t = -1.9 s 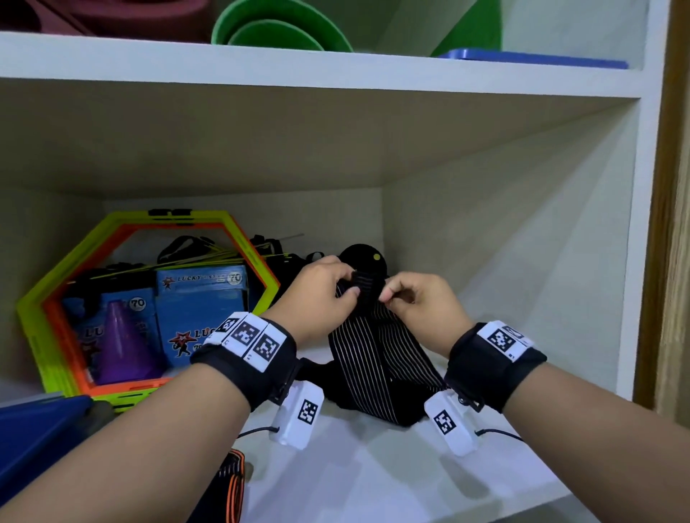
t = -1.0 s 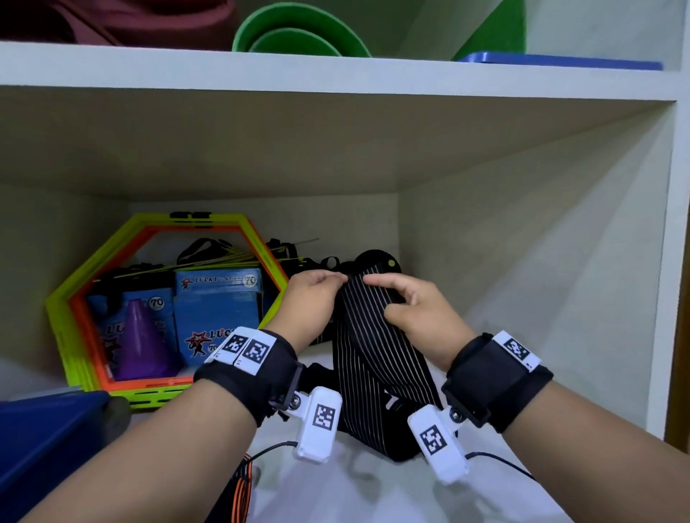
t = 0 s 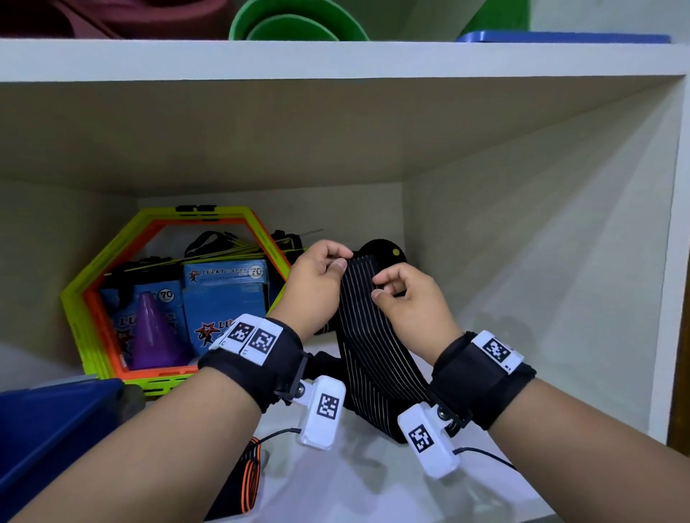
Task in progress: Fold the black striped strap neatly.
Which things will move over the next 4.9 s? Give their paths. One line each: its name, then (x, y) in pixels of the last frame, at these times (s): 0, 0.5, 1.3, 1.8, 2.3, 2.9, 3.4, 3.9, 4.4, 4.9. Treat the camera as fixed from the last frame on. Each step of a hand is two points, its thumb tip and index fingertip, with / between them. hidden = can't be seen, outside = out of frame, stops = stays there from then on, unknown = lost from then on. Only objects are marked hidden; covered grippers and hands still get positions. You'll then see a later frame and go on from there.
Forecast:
black strap with white stripes: (375, 345) (376, 344) (373, 307) (350, 290) (314, 289) (322, 306) (346, 325) (352, 354) (361, 457) (349, 453)
black strap with white stripes: hidden hidden (360, 447) (360, 447) (330, 456) (401, 390) (420, 382) stops
left hand: (340, 259)/(354, 257) (344, 255)/(349, 244) (331, 238)/(346, 202) (311, 224)/(329, 187) (281, 225)/(296, 187) (290, 230)/(306, 193) (319, 240)/(327, 208) (301, 259)/(305, 234) (321, 343)/(323, 344) (318, 339)/(323, 341)
right hand: (375, 290)/(374, 282) (369, 308)/(374, 287) (390, 305)/(398, 297) (359, 361)/(369, 349) (345, 465)/(334, 434) (422, 409)/(411, 400) (367, 275)/(390, 271) (386, 440)/(374, 414) (385, 488)/(402, 482) (390, 494)/(400, 491)

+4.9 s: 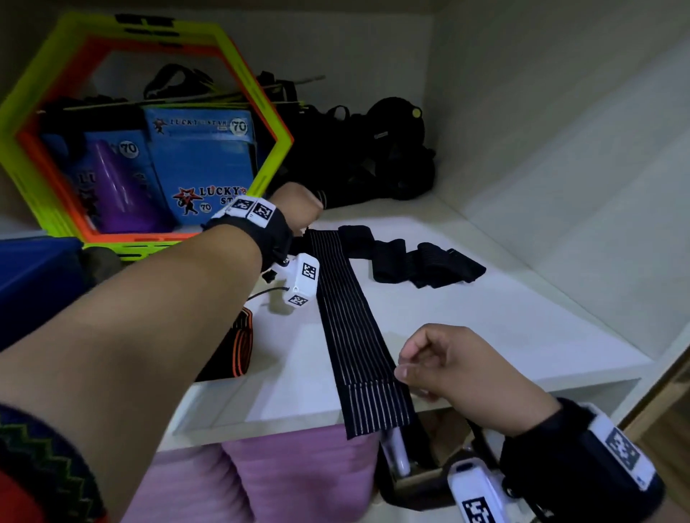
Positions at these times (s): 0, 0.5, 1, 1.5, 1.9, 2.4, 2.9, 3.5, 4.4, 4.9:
black strap with white stripes: (351, 329) (343, 312) (331, 328) (346, 328) (346, 334) (350, 334) (343, 331) (337, 343) (332, 341) (334, 349)
left hand: (316, 210)/(322, 212) (374, 366)/(364, 369) (343, 431)/(356, 389) (334, 396)/(330, 383) (337, 373)/(326, 402) (335, 386)/(337, 378) (337, 414)/(332, 380) (325, 388)/(314, 406) (340, 421)/(321, 381) (302, 381)/(296, 368)
right hand: (394, 369)/(406, 367) (397, 374)/(398, 371) (363, 421)/(376, 394) (392, 385)/(398, 410) (380, 379)/(392, 379) (376, 388)/(374, 392) (382, 399)/(368, 376) (375, 371)/(374, 351) (355, 390)/(359, 378) (368, 376)/(374, 393)

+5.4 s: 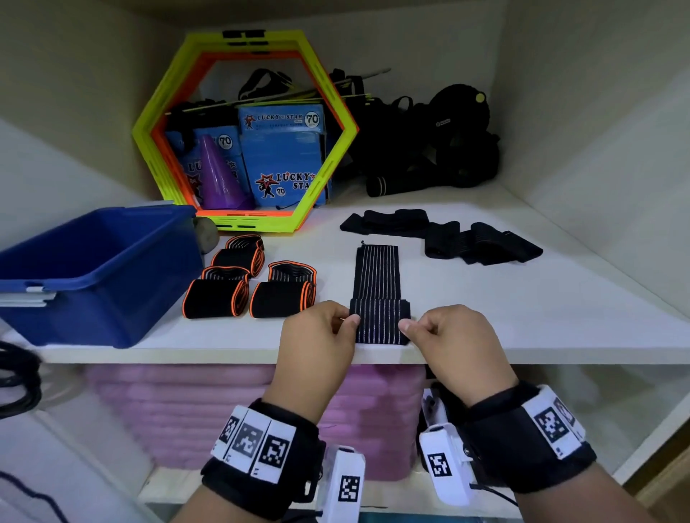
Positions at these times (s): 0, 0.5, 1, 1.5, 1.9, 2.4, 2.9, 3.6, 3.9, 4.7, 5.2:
black strap with white stripes: (378, 300) (379, 296) (373, 291) (375, 300) (386, 306) (381, 306) (385, 301) (383, 313) (384, 312) (380, 314) (381, 319)
left hand: (356, 313)/(355, 318) (370, 320)/(378, 306) (380, 350)/(372, 294) (365, 352)/(368, 316) (358, 325)/(353, 308) (369, 313)/(370, 284) (402, 339)/(382, 276) (375, 345)/(379, 304) (360, 316)/(357, 298) (364, 313)/(368, 304) (370, 345)/(373, 313)
right hand: (404, 319)/(423, 350) (414, 328)/(398, 294) (406, 351)/(398, 290) (392, 341)/(388, 313) (411, 313)/(421, 303) (417, 288)/(410, 280) (416, 296)/(400, 275) (403, 342)/(394, 312) (408, 323)/(416, 292) (395, 318)/(404, 328) (391, 344)/(396, 299)

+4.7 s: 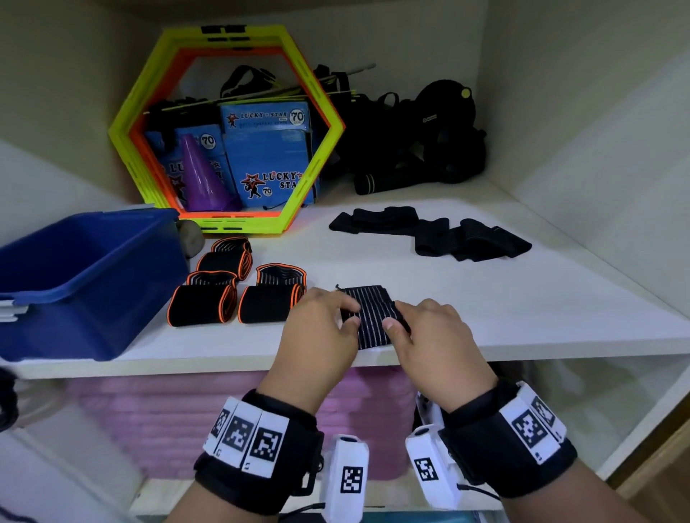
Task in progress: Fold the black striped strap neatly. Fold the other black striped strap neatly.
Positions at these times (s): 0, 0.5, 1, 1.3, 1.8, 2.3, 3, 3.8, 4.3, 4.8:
black strap with white stripes: (372, 316) (374, 321) (391, 314) (398, 309) (406, 304) (408, 315) (414, 321) (368, 289) (301, 256) (274, 257)
left hand: (356, 316)/(360, 306) (363, 348)/(365, 315) (367, 292)/(375, 271) (376, 298)/(382, 270) (404, 352)/(412, 328) (399, 342)/(399, 297) (398, 346)/(396, 320) (322, 297)/(324, 286) (219, 305)/(218, 296) (219, 303)/(219, 295)
right hand: (388, 320)/(397, 330) (384, 346)/(388, 299) (402, 293)/(400, 280) (409, 299)/(403, 279) (424, 304)/(418, 286) (440, 330)/(422, 305) (432, 328)/(418, 307) (391, 293)/(379, 284) (323, 258)/(309, 250) (292, 258)/(282, 244)

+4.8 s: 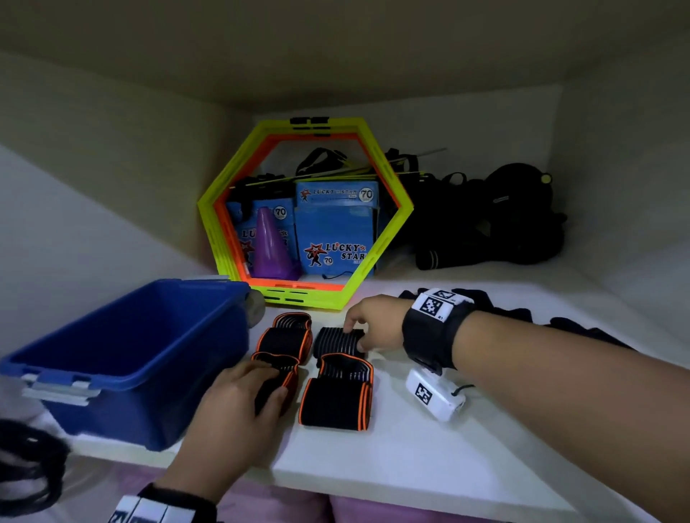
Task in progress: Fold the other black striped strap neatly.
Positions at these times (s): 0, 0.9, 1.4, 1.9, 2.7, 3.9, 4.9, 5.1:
black strap with white stripes: (561, 326) (550, 344) (560, 346) (575, 333) (614, 373) (647, 360) (577, 284) (534, 279)
black strap with white stripes: (469, 297) (469, 297) (469, 297) (469, 297) (520, 318) (551, 316) (669, 353) outside
left hand: (280, 397)/(279, 383) (484, 300)/(477, 305) (530, 351)/(519, 343) (584, 261)/(592, 269) (499, 315)/(482, 301) (512, 206)/(516, 195) (583, 160)/(543, 206) (544, 189)/(521, 218)
right hand: (358, 347)/(347, 329) (633, 360)/(620, 340) (647, 362)/(642, 348) (595, 291)/(607, 272) (685, 333)/(665, 319) (678, 274)/(669, 260) (578, 235)/(586, 229) (587, 232)/(604, 260)

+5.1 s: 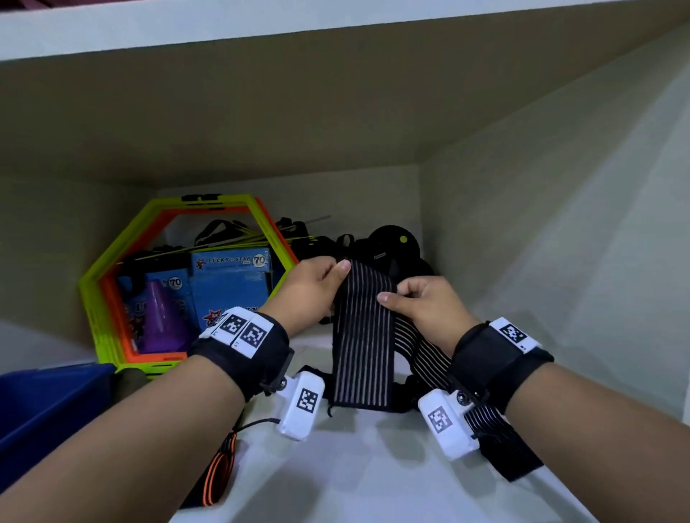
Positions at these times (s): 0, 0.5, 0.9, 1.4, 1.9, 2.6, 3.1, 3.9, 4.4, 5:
black strap with white stripes: (372, 329) (410, 337) (425, 340) (415, 348) (406, 357) (384, 348) (384, 371) (344, 416) (385, 466) (439, 440)
left hand: (348, 260)/(338, 283) (395, 377)/(399, 296) (402, 370)/(415, 316) (379, 311)/(380, 310) (370, 280)/(391, 272) (347, 268)/(368, 269) (348, 278)/(341, 276) (296, 306)/(292, 271) (339, 365)/(338, 372) (394, 342)/(392, 349)
right hand: (373, 293)/(399, 312) (398, 282)/(408, 293) (410, 285)/(419, 294) (428, 291)/(424, 307) (413, 290)/(412, 268) (390, 298)/(391, 287) (380, 323)/(388, 293) (370, 491)/(356, 457) (393, 487)/(390, 444) (478, 470)/(459, 435)

